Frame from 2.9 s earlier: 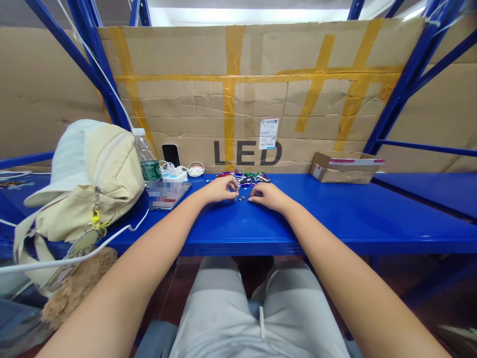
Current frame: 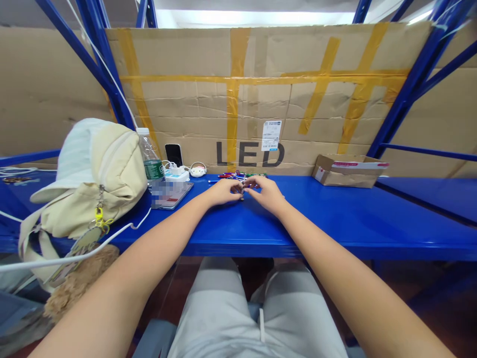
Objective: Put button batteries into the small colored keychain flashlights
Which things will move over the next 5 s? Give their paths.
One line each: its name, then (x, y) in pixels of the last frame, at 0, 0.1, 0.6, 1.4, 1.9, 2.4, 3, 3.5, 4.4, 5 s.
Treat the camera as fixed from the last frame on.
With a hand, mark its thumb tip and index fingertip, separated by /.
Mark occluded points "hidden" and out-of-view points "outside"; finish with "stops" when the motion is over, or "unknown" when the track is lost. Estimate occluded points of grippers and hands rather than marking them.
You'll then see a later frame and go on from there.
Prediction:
silver keychain flashlight: (241, 191) (241, 192) (242, 193) (237, 192) (239, 192) (239, 192) (237, 190) (241, 193) (248, 194) (247, 199)
button battery: hidden hidden hidden (243, 201) (243, 188) hidden hidden hidden hidden hidden
right hand: (248, 189)/(244, 184) (248, 189)/(244, 186) (246, 189)/(245, 189) (243, 202)/(242, 200) (246, 188)/(247, 190) (249, 189)/(247, 190) (276, 189)/(281, 192) (262, 197)/(260, 197) (253, 197)/(254, 194) (251, 203)/(250, 193)

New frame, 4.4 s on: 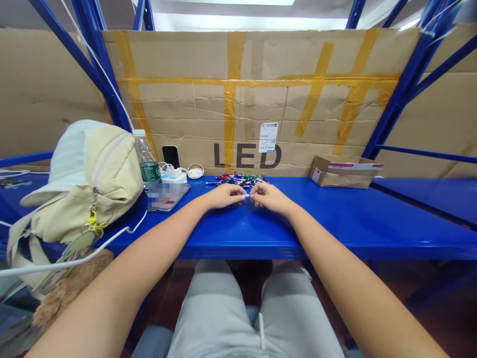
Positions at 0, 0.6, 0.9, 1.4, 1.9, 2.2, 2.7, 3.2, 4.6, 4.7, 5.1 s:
silver keychain flashlight: (245, 196) (244, 201) (249, 191) (249, 189) (243, 190) (246, 190) (244, 191) (237, 202) stops
small silver carabiner clip: hidden hidden hidden hidden hidden hidden hidden (265, 199) (248, 191) stops
left hand: (246, 198)/(247, 198) (243, 202)/(244, 204) (247, 195)/(248, 194) (250, 189)/(246, 191) (241, 177)/(237, 196) (244, 188)/(238, 195) (242, 189)/(239, 192) (237, 197)/(235, 199) (248, 189)/(244, 194) (248, 190)/(245, 194) (242, 202)/(241, 201)
right hand: (251, 198)/(251, 195) (248, 204)/(248, 195) (251, 195)/(250, 188) (251, 191)/(249, 185) (252, 192)/(252, 183) (253, 193)/(252, 185) (260, 190)/(260, 185) (263, 197)/(262, 195) (248, 194)/(248, 197) (248, 195)/(249, 196) (250, 201)/(252, 195)

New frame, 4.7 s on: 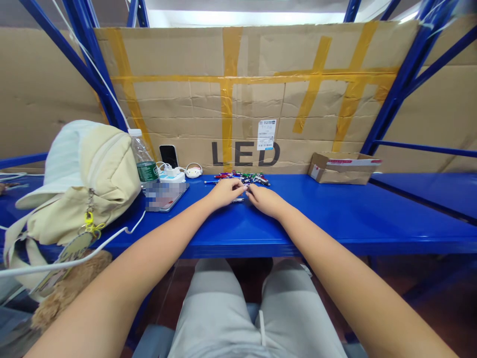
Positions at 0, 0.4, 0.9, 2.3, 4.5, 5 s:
silver keychain flashlight: (236, 200) (236, 199) (241, 194) (228, 192) stops
left hand: (246, 188)/(243, 192) (241, 200)/(239, 199) (246, 195)/(245, 195) (241, 195)/(233, 179) unknown

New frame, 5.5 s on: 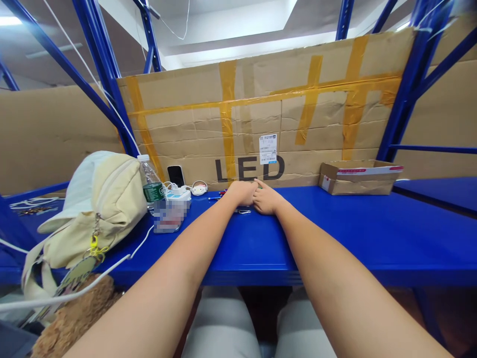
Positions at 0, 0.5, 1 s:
left hand: (254, 196)/(253, 189) (249, 187)/(250, 181) (250, 183)/(252, 176)
right hand: (253, 203)/(251, 203) (252, 192)/(246, 192) (253, 185)/(246, 186)

